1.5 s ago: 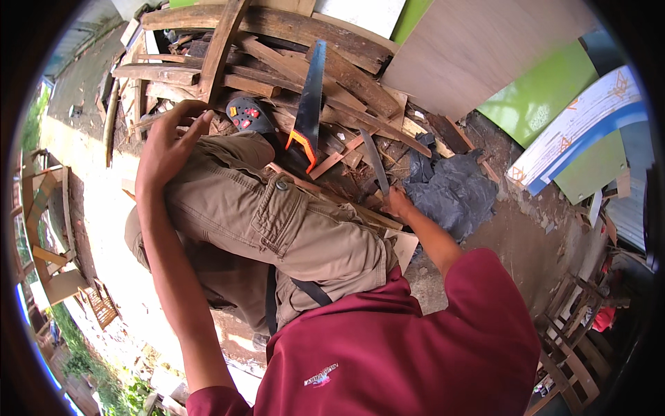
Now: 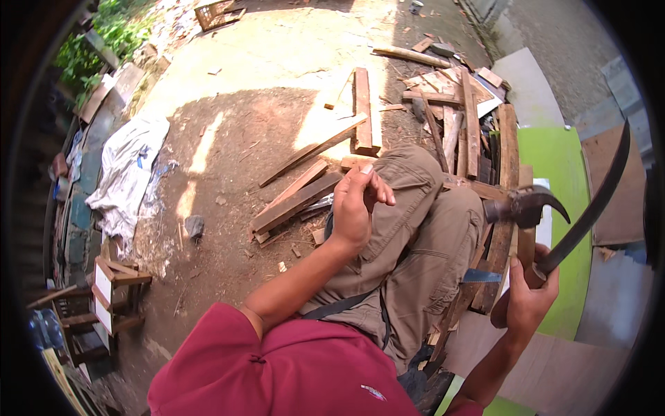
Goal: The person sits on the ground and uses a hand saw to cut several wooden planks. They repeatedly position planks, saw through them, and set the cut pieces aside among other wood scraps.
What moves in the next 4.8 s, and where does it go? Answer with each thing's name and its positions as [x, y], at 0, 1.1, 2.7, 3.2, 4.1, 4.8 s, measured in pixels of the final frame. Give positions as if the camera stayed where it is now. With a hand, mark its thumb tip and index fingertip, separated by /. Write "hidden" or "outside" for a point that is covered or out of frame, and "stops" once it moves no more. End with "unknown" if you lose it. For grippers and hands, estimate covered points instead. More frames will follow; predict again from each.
hand saw with orange handle: [478, 277] hidden [476, 272] [470, 266] [550, 199] [428, 141]
claw hammer and machete bunch: [542, 250] [250, 259] hidden hidden hidden hidden
short light wood offcut: hidden hidden [472, 219] [472, 219] [472, 219] [401, 212]
left hand: [365, 169]/[377, 187] [257, 249]/[261, 251] [428, 222]/[420, 209] [436, 219]/[430, 208] [471, 182]/[463, 162] [409, 112]/[404, 117]
right hand: [512, 262]/[527, 248] [278, 263]/[285, 244] [466, 257]/[475, 263] [489, 264]/[488, 269] [526, 165]/[529, 162] [417, 227]/[412, 235]

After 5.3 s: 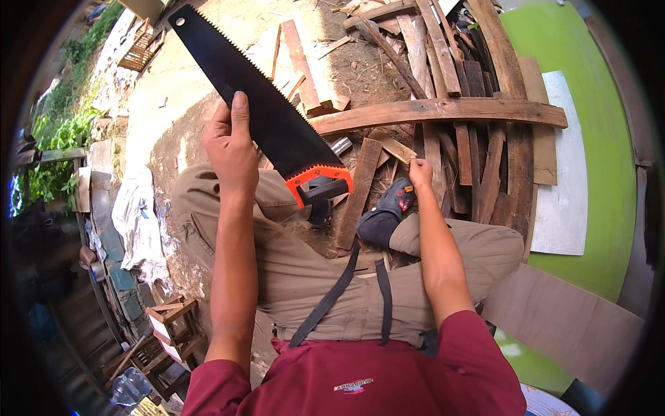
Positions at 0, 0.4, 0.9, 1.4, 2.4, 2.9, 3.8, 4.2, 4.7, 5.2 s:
hand saw with orange handle: [265, 114] [330, 135] [387, 137] [443, 120] [458, 159] [450, 164] [462, 143] [476, 175] [492, 186] [431, 194]
long wooden plank: [426, 110] [426, 110] [426, 110] [426, 110] [438, 107] [442, 116] [441, 111] [413, 127] [417, 117] [404, 116]
short light wood offcut: [393, 146] [426, 158] [541, 168] stops
left hand: [241, 98]/[252, 94] [333, 110]/[336, 129] [390, 120]/[388, 123] [446, 96]/[442, 107] [383, 125]/[367, 108] [396, 135]/[381, 103] [382, 136]/[382, 108] [380, 147]/[378, 122] [379, 135]/[378, 107] [371, 136]/[372, 106]
right hand: [412, 156]/[413, 162] [459, 157]/[455, 165] [461, 185]/[461, 179] [402, 203]/[436, 183] [435, 195]/[433, 199] [420, 214]/[428, 211] [428, 194]/[429, 192] [449, 211]/[445, 208] [463, 208]/[465, 206] [427, 255]/[422, 248]

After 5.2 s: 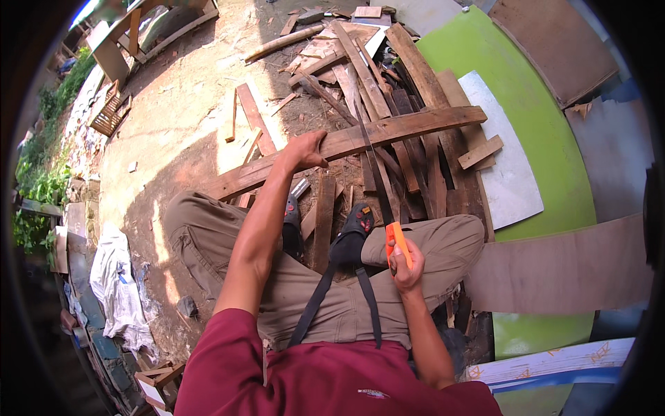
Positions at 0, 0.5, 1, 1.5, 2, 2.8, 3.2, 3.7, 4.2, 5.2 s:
hand saw with orange handle: [380, 187] [401, 187] [409, 192] [370, 189] [435, 145] [419, 130] [430, 132] [417, 128] stops
long wooden plank: [348, 141] [380, 151] [368, 159] [349, 176] [340, 173] [329, 178] [329, 178] [329, 178] [321, 181] [300, 165]
dark wooden beam: [237, 245] [237, 245] [237, 245] [237, 245] [237, 245] [237, 245] [237, 245] [237, 245] [238, 235] [262, 222]
left hand: [325, 165]/[321, 141] [335, 175]/[336, 149] [302, 189]/[304, 163] [297, 203]/[300, 186] [307, 184]/[301, 172] [287, 221]/[281, 220] [281, 213]/[275, 211] [280, 236]/[272, 238] [264, 238]/[249, 236] [287, 230]/[269, 216]
right hand: [395, 246]/[389, 243] [389, 243]/[392, 233] [397, 238]/[400, 232] [374, 224]/[378, 220] [415, 180]/[428, 171] [393, 158]/[404, 156] [390, 162]/[401, 149] [331, 212]/[321, 195] [352, 196]/[348, 167] [350, 172]/[342, 146]

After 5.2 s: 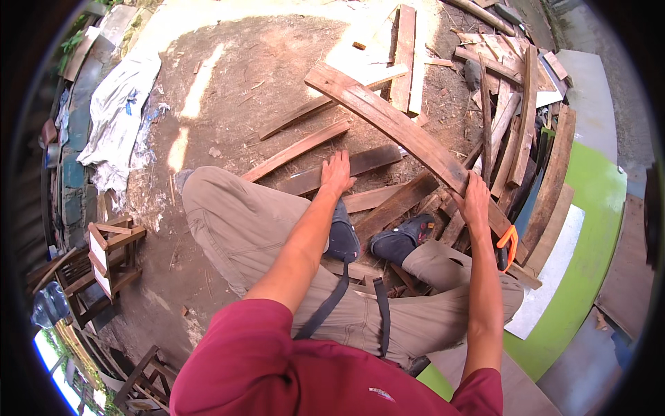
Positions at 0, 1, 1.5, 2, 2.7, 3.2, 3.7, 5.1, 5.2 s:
long wooden plank: [426, 149] [429, 145] [418, 153] [418, 151] [417, 145] [409, 156] [415, 150] [432, 177] [431, 179]
dark wooden beam: [345, 168] [338, 152] [328, 149] [322, 154] [330, 151] hidden hidden hidden hidden
light wooden beam: [296, 151] [296, 151] [296, 151] [296, 151] [296, 135] [317, 143] [302, 157] [331, 139] [332, 142]
left hand: [351, 181]/[344, 153] [337, 172]/[327, 149] [331, 160]/[321, 137] [339, 149]/[324, 128] [308, 135]/[298, 125] [332, 153]/[325, 136] [341, 144]/[328, 113] [321, 165]/[313, 135] [320, 165]/[315, 137]
right hand: [454, 193]/[470, 170] [455, 190]/[474, 168] [451, 196]/[466, 172] [449, 195]/[466, 172] [457, 197]/[475, 174] [449, 206]/[467, 183] [452, 201]/[470, 177] [450, 207]/[464, 183] [451, 209]/[464, 185]

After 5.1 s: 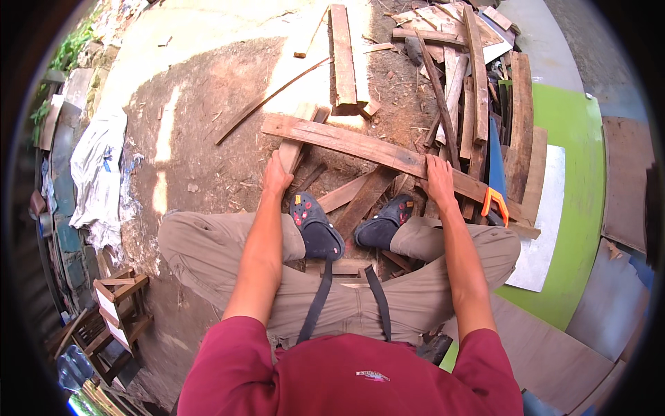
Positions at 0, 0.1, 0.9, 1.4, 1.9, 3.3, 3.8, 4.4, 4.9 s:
long wooden plank: [395, 157] [394, 159] [394, 153] [393, 144] [408, 105] [391, 126] [386, 127] [390, 157] [402, 161]
light wooden beam: [291, 149] [292, 151] [307, 134] stops
short dark brown plank: [364, 203] [364, 203] [369, 195] [369, 188] [354, 141] [290, 142] [295, 145] [291, 147] [289, 133]
left hand: [289, 175]/[276, 150] [288, 176]/[278, 150] [369, 211]/[349, 187] [360, 221]/[341, 194] [360, 159]/[338, 139] [295, 176]/[275, 159] [298, 171]/[274, 153] [296, 172]/[271, 160] [339, 158]/[330, 124]
right hand: [423, 181]/[429, 154] [423, 183]/[429, 156] [416, 176]/[427, 150] [429, 174]/[442, 149] [446, 156]/[465, 133] [431, 166]/[445, 141] [427, 166]/[442, 141] [412, 180]/[422, 154] [452, 196]/[479, 180]

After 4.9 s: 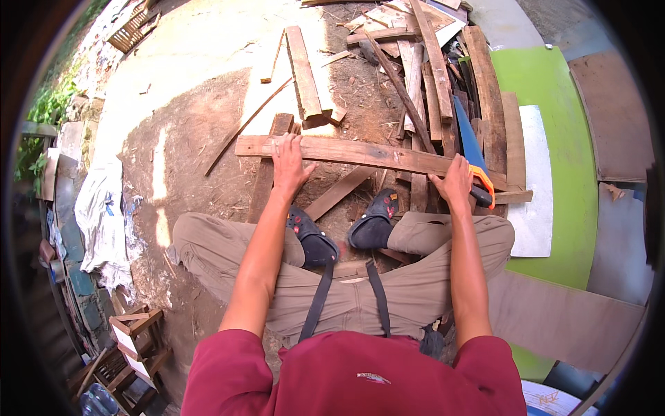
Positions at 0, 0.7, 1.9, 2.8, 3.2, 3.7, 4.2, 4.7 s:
hand saw with orange handle: [471, 151] [465, 150] [384, 193] [376, 155] [367, 154] [365, 159] [366, 140] [367, 132]
left hand: [315, 166]/[299, 136] [337, 170]/[335, 142] [261, 157]/[241, 149] [350, 147]/[344, 151] stops
right hand: [433, 179]/[456, 156] [458, 187]/[468, 189] [347, 202]/[346, 215] [355, 234]/[361, 234] [354, 234]/[360, 242] [356, 247]/[369, 240] [351, 230]/[358, 237] [361, 207]/[365, 216]

